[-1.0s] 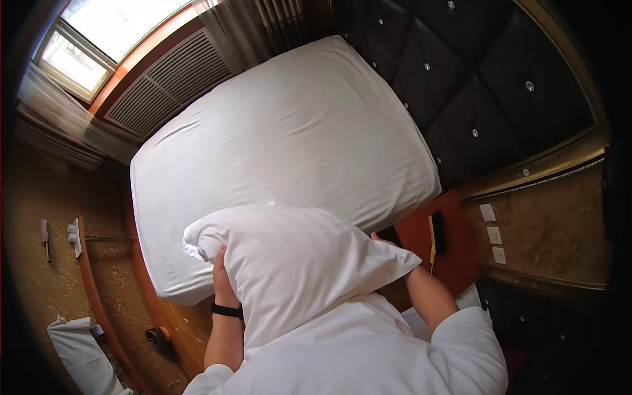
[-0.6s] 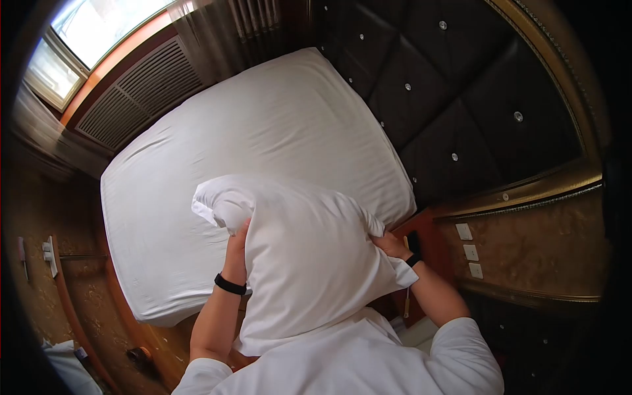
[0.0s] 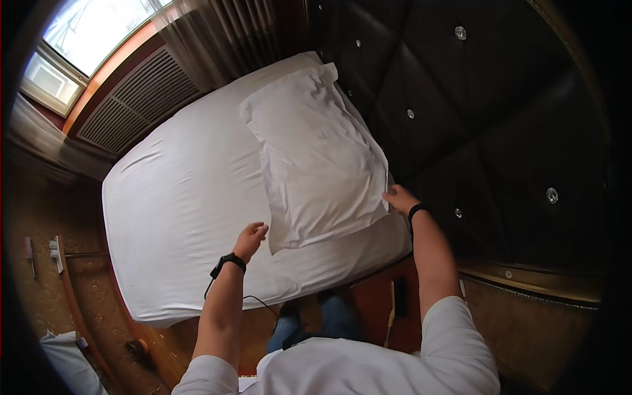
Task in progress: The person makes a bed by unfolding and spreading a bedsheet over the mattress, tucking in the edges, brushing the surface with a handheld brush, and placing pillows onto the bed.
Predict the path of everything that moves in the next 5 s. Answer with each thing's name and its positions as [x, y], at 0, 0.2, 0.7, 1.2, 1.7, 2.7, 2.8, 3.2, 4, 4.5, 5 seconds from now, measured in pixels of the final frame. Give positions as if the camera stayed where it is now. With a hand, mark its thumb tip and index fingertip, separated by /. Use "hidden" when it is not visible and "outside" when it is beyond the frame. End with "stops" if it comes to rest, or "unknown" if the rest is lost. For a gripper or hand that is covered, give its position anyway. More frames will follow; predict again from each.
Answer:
left hand: [266, 228]/[265, 227] [270, 296]/[267, 296] [252, 345]/[253, 346] [238, 336]/[238, 335] [227, 329]/[227, 328] outside/[263, 394] outside outside [272, 394]/[285, 378] outside outside
right hand: [382, 196]/[390, 189] [375, 226]/[382, 223] [364, 187]/[362, 194] [355, 277]/[357, 278] outside outside outside outside outside outside outside

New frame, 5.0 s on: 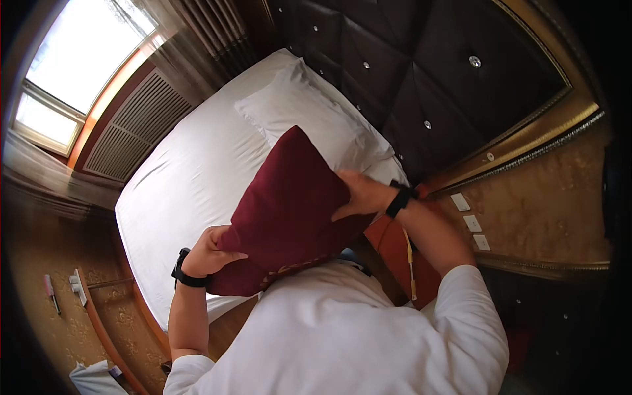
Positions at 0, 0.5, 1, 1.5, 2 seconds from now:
maroon cushion with gold S emblem: [291, 217] [296, 108] [314, 75] [323, 85] [319, 85]
left hand: [248, 254]/[249, 238] [235, 263]/[233, 259] [263, 315]/[261, 315] [268, 306]/[267, 306] [251, 301]/[250, 301]
right hand: [334, 212]/[326, 177] [311, 94]/[317, 80] [315, 43]/[329, 40] [332, 60]/[346, 54] [346, 68]/[357, 62]

